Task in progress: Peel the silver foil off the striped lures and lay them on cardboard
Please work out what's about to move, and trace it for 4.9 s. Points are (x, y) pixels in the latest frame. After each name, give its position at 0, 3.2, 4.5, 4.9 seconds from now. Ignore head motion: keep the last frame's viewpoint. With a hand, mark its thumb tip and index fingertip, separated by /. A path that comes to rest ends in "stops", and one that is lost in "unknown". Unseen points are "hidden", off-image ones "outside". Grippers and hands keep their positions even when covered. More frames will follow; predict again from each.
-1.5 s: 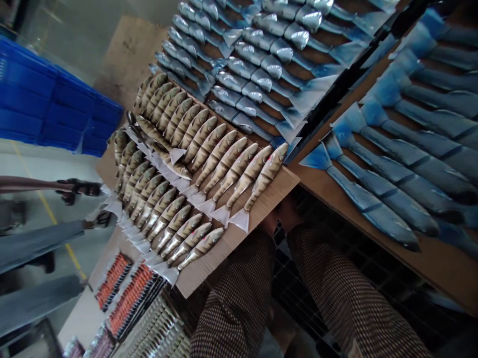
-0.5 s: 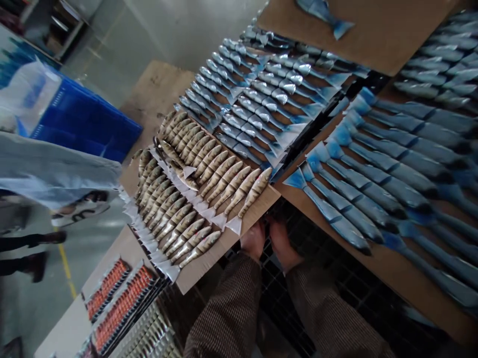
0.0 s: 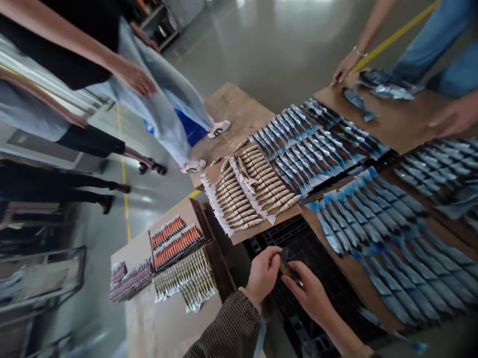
stack of cardboard sheets with striped lures: (245, 191) (220, 200) (264, 277) outside
left hand: (277, 255)/(282, 249) (194, 170)/(193, 175) unknown
right hand: (285, 275)/(287, 269) (267, 208)/(269, 215) (392, 324)/(387, 329) unknown

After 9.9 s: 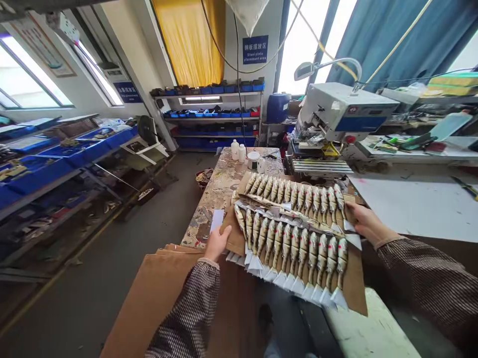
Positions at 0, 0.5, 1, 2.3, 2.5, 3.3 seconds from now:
stack of cardboard sheets with striped lures: (291, 229) (271, 205) (268, 205) (259, 184) stops
single striped lure: hidden hidden hidden (347, 238) (369, 262) outside
left hand: (232, 226)/(230, 230) (228, 198)/(225, 203) (223, 199)/(219, 200) (350, 251)/(345, 250) (379, 276)/(371, 274) outside

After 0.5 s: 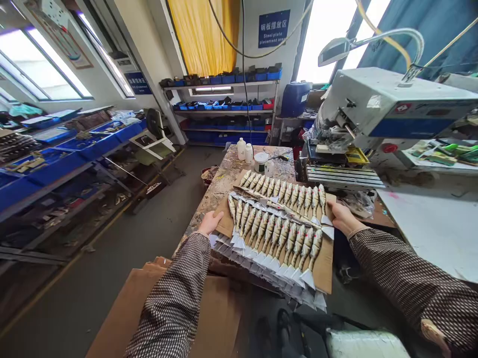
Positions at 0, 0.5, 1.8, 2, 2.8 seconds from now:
stack of cardboard sheets with striped lures: (275, 221) (272, 220) (263, 196) stops
single striped lure: hidden hidden (375, 298) (406, 339) outside
left hand: (224, 212)/(221, 217) (219, 212)/(216, 212) (380, 324)/(369, 311) outside/(407, 355) outside

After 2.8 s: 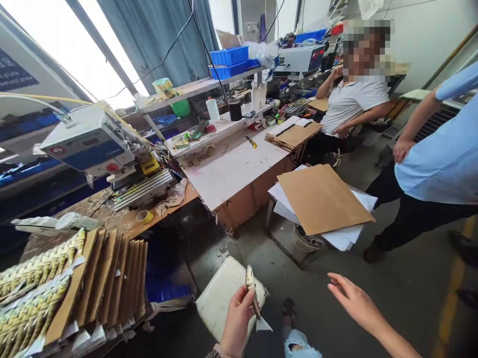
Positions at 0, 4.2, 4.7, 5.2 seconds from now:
white lure with dark tip: hidden (262, 114) (254, 117) (236, 134)
right hand: (332, 288)/(327, 280) (261, 112)/(262, 117) (254, 116)/(255, 120) (236, 133)/(236, 135)

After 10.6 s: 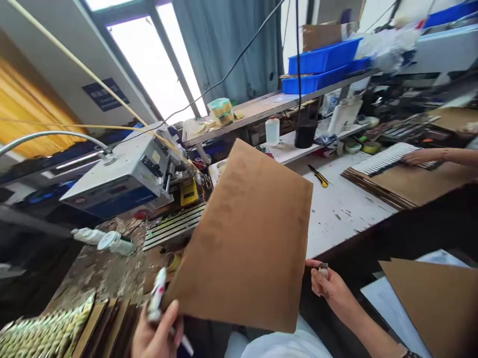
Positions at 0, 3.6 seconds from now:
single striped lure: (159, 298) (207, 305)
stained brown cardboard sheet: (250, 239) (287, 238)
left hand: (174, 300)/(167, 293) (210, 295)/(213, 300)
right hand: (310, 268)/(307, 269) (261, 275)/(267, 273)

